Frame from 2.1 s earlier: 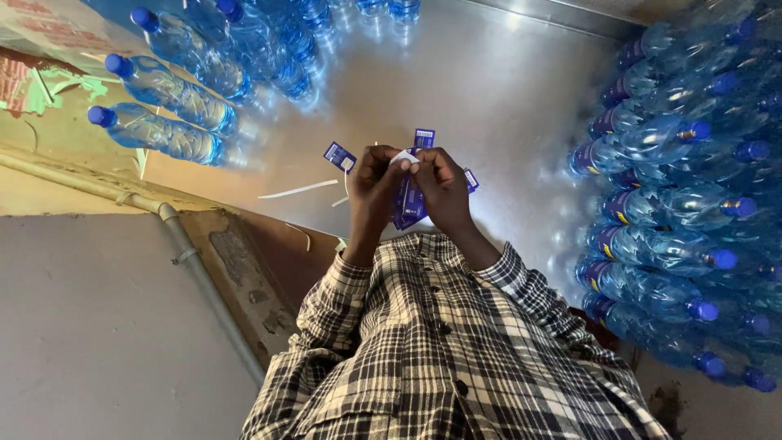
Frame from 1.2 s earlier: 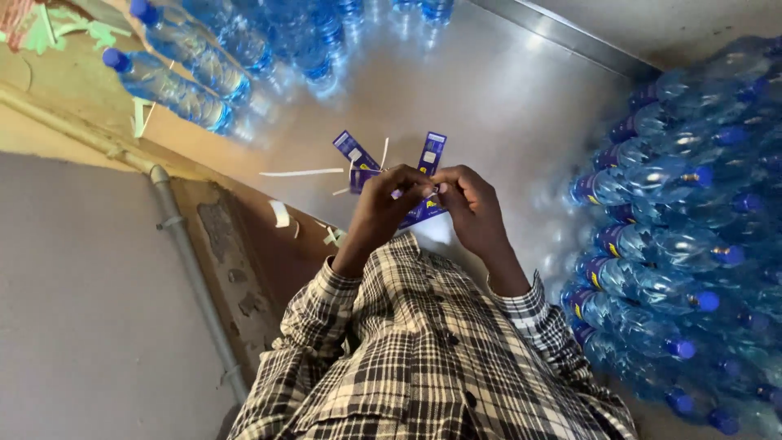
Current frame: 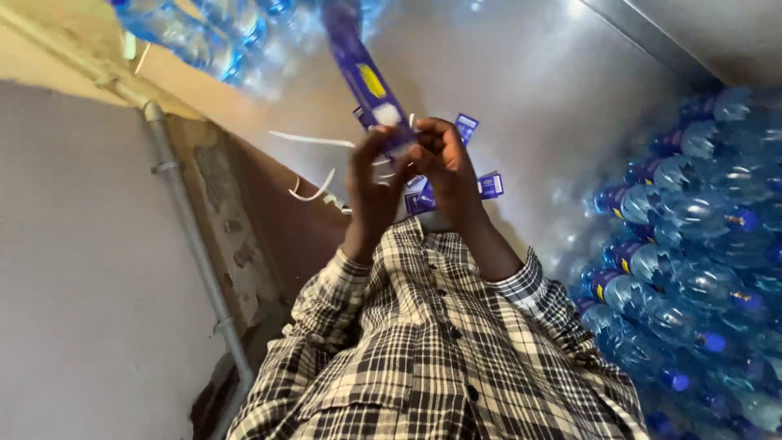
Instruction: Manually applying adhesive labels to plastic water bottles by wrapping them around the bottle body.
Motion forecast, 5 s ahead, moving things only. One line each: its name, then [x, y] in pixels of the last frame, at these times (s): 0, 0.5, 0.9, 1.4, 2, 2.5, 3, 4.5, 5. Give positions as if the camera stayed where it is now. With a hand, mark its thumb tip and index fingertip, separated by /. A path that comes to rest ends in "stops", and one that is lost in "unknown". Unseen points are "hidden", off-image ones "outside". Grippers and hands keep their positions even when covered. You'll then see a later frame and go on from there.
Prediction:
purple adhesive label: [368, 81] [504, 116] [521, 121] [534, 169] [544, 160] [497, 157] [493, 159] [474, 149] [477, 144]
blue plastic water bottle: hidden hidden hidden outside [519, 90] [510, 116] [510, 116] [486, 106] [504, 114]
thin white paper scraps: [336, 147] [362, 184] [317, 210] hidden hidden hidden hidden hidden hidden
left hand: [411, 157]/[378, 127] [368, 220]/[373, 193] [327, 213]/[314, 194] outside [521, 113]/[499, 103] [490, 172]/[486, 153] [462, 142]/[459, 138] [464, 149]/[463, 143] [453, 133]/[456, 143]
right hand: [420, 148]/[423, 126] [521, 157]/[533, 151] [516, 164]/[535, 154] [585, 215]/[578, 207] [570, 189]/[572, 190] [521, 181]/[521, 181] [523, 178]/[521, 178] [493, 143]/[487, 135] [473, 130]/[497, 102]

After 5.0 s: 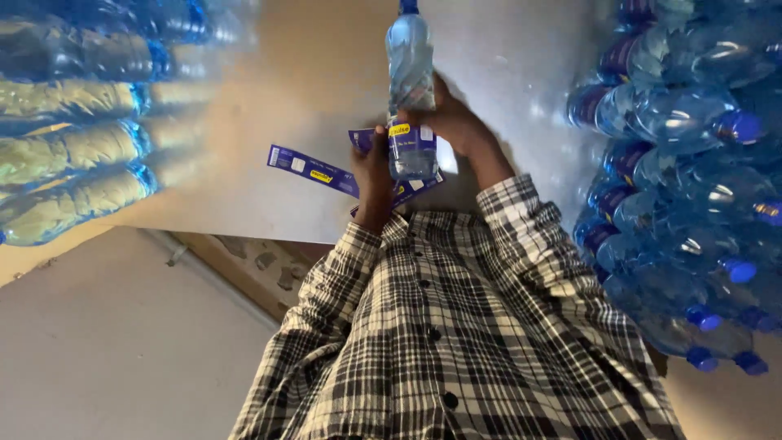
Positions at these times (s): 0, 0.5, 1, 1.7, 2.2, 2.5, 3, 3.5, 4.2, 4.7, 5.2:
purple adhesive label: [401, 136] [425, 137] [467, 188] [562, 159] [556, 177] stops
purple adhesive label: [390, 178] [390, 178] [390, 178] [390, 178] [398, 167] [400, 170] [432, 205] [405, 176] [342, 227] [96, 296] [153, 189]
blue plastic water bottle: [412, 92] [421, 96] [493, 113] [611, 165] [611, 194] stops
white label backing strip: hidden hidden hidden hidden hidden hidden [424, 152] [353, 148] hidden hidden hidden
left hand: [380, 128]/[390, 134] [389, 132]/[384, 140] [411, 154]/[435, 145] [352, 156]/[350, 154] [405, 164]/[388, 150] [400, 148]/[392, 134] [431, 164]/[421, 148] [326, 154]/[324, 158] [422, 183]/[420, 172] [137, 235]/[140, 243] [332, 170]/[303, 160]
right hand: [396, 117]/[412, 68] [404, 65]/[405, 67] [518, 82]/[445, 61] [559, 158]/[611, 159] [544, 193]/[566, 187] [442, 178]/[454, 161] [434, 146]/[428, 143] [493, 131]/[493, 132] [443, 165]/[432, 157] [417, 121]/[416, 123] [363, 172]/[362, 136]

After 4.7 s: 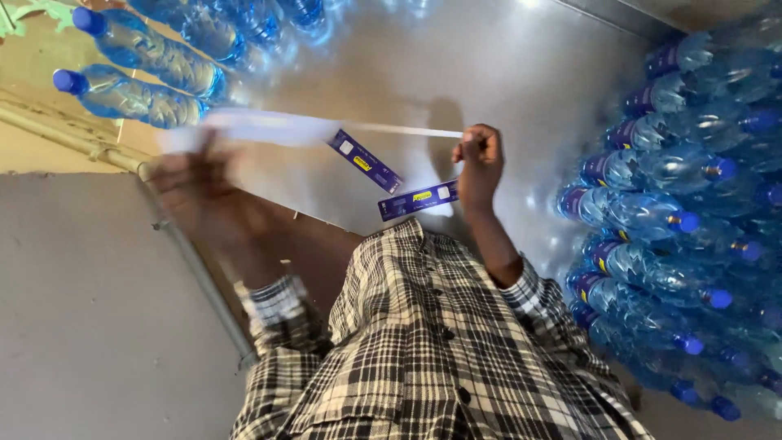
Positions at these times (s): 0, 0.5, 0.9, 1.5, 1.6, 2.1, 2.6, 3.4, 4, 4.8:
purple adhesive label: [269, 127] [333, 73] [496, 127] [534, 151] [523, 159] [424, 137] [430, 161] [442, 163] [445, 163] [421, 158]
blue plastic water bottle: [134, 98] [134, 98] [134, 98] [269, 129] [339, 122] [444, 109] [462, 96] [462, 96] [462, 96] [432, 105]
left hand: [203, 150]/[204, 157] [384, 154]/[366, 135] [212, 71]/[150, 83] [284, 130]/[262, 128] [348, 127]/[319, 118] [450, 166]/[437, 142] [414, 150]/[412, 165] [415, 162]/[414, 154] [422, 157]/[420, 160] [399, 138]/[406, 148]
right hand: [467, 138]/[465, 140] [414, 163]/[418, 135] [518, 174]/[528, 159] [561, 198]/[562, 193] [568, 187]/[569, 180] [486, 153]/[486, 145] [483, 175]/[489, 164] [501, 162]/[497, 166] [491, 160]/[490, 163] [441, 154]/[437, 138]

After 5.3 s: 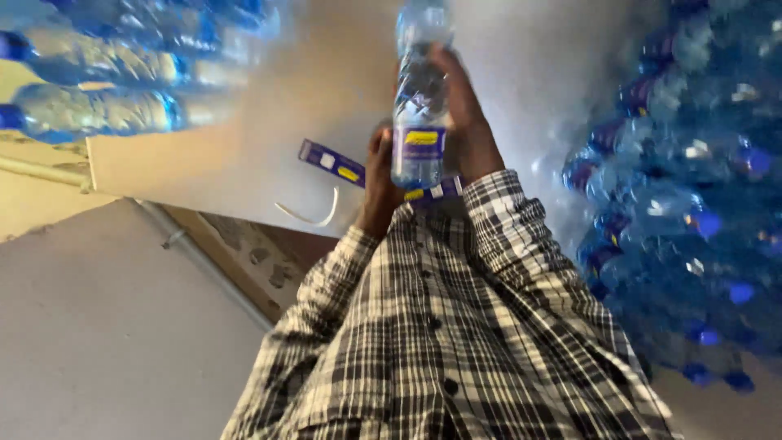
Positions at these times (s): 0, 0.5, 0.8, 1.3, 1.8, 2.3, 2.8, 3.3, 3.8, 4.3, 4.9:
purple adhesive label: [420, 143] [448, 175] [462, 217] [478, 185] hidden hidden hidden hidden hidden hidden hidden
purple adhesive label: [338, 166] [338, 166] [338, 166] [338, 166] [338, 166] [326, 171] [365, 191] [397, 175] [395, 162] [414, 145] [331, 162]
blue plastic water bottle: [423, 95] [518, 127] [572, 196] [545, 206] [569, 187] hidden hidden hidden hidden hidden hidden
white label backing strip: hidden hidden hidden hidden hidden hidden hidden [387, 177] [355, 164] [278, 252] [278, 252]
left hand: [407, 153]/[397, 131] [435, 143]/[450, 136] [471, 175]/[476, 177] [393, 152]/[396, 147] [259, 157]/[251, 154] [296, 148]/[279, 152] [356, 131]/[370, 135] [407, 156]/[399, 129] [356, 131]/[356, 139] [290, 193]/[261, 168] [310, 143]/[315, 142]
right hand: [428, 53]/[408, 67] [541, 130]/[486, 82] [527, 214]/[525, 159] [513, 195]/[539, 204] [548, 183]/[579, 186] [465, 202]/[476, 186] [365, 159]/[374, 152] [401, 149]/[407, 154] [420, 142]/[422, 152] [442, 132]/[441, 139] [434, 121]/[420, 121]

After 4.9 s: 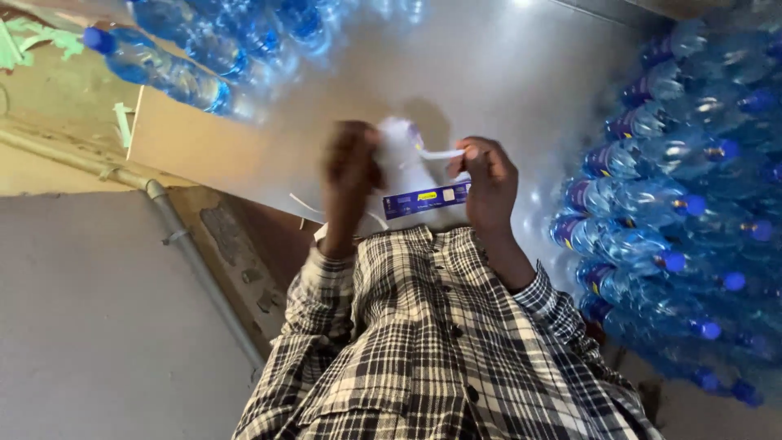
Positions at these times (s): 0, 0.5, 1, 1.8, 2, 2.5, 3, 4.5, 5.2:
purple adhesive label: [401, 144] [143, 83] [460, 119] [412, 133] [382, 135] [348, 158] [342, 159] [415, 156] [527, 206]
blue plastic water bottle: hidden hidden [280, 19] [393, 120] [396, 95] [404, 91] [404, 91] [427, 121] [511, 147]
left hand: [363, 142]/[367, 143] [273, 174]/[249, 161] [313, 13]/outside [416, 123]/[385, 127] [428, 144]/[390, 127] [392, 151]/[386, 142] [398, 149]/[392, 142] [402, 155]/[398, 153] [445, 160]/[458, 169]
right hand: [474, 146]/[459, 145] [360, 213]/[353, 196] [509, 175]/[503, 165] [466, 147]/[467, 147] [449, 127]/[446, 132] [453, 130]/[453, 144] [468, 128]/[464, 140] [413, 100]/[433, 82] [551, 152]/[496, 112]

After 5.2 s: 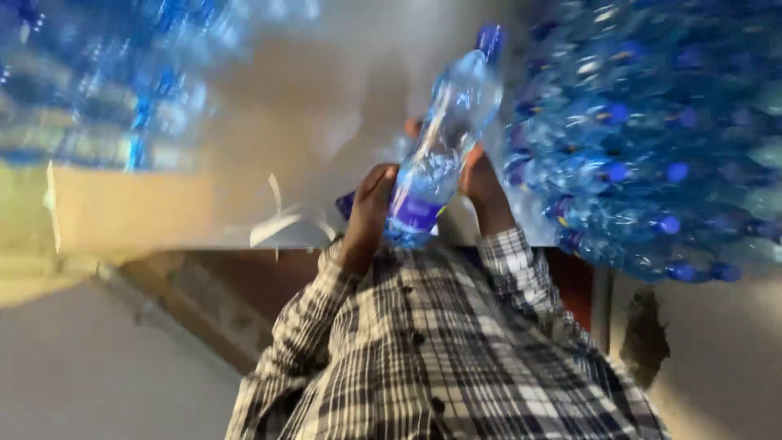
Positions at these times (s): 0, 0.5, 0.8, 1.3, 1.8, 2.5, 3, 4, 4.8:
purple adhesive label: [417, 211] [465, 199] [491, 171] [549, 195] stops
stack of purple labels: [349, 203] [349, 203] [349, 203] [348, 207] [373, 196] [397, 192] [441, 193] [450, 154] [438, 163]
blue plastic water bottle: [446, 141] [511, 209] [530, 184] [619, 210] stops
white paper piece: hidden hidden hidden hidden hidden hidden [426, 160] [391, 176] hidden
left hand: [392, 166]/[408, 172] [363, 178]/[369, 174] [369, 192]/[365, 180] [363, 205]/[354, 196] [381, 192]/[377, 180] [378, 195]/[370, 184] [419, 154]/[427, 144] [378, 175]/[372, 162] [347, 188]/[347, 182]
right hand: [490, 137]/[430, 108] [500, 210]/[535, 208] [513, 190]/[565, 195] [473, 247]/[483, 246] [403, 195]/[410, 177] [431, 209]/[434, 203] [444, 210]/[441, 200] [408, 177]/[412, 185] [465, 164]/[454, 140]

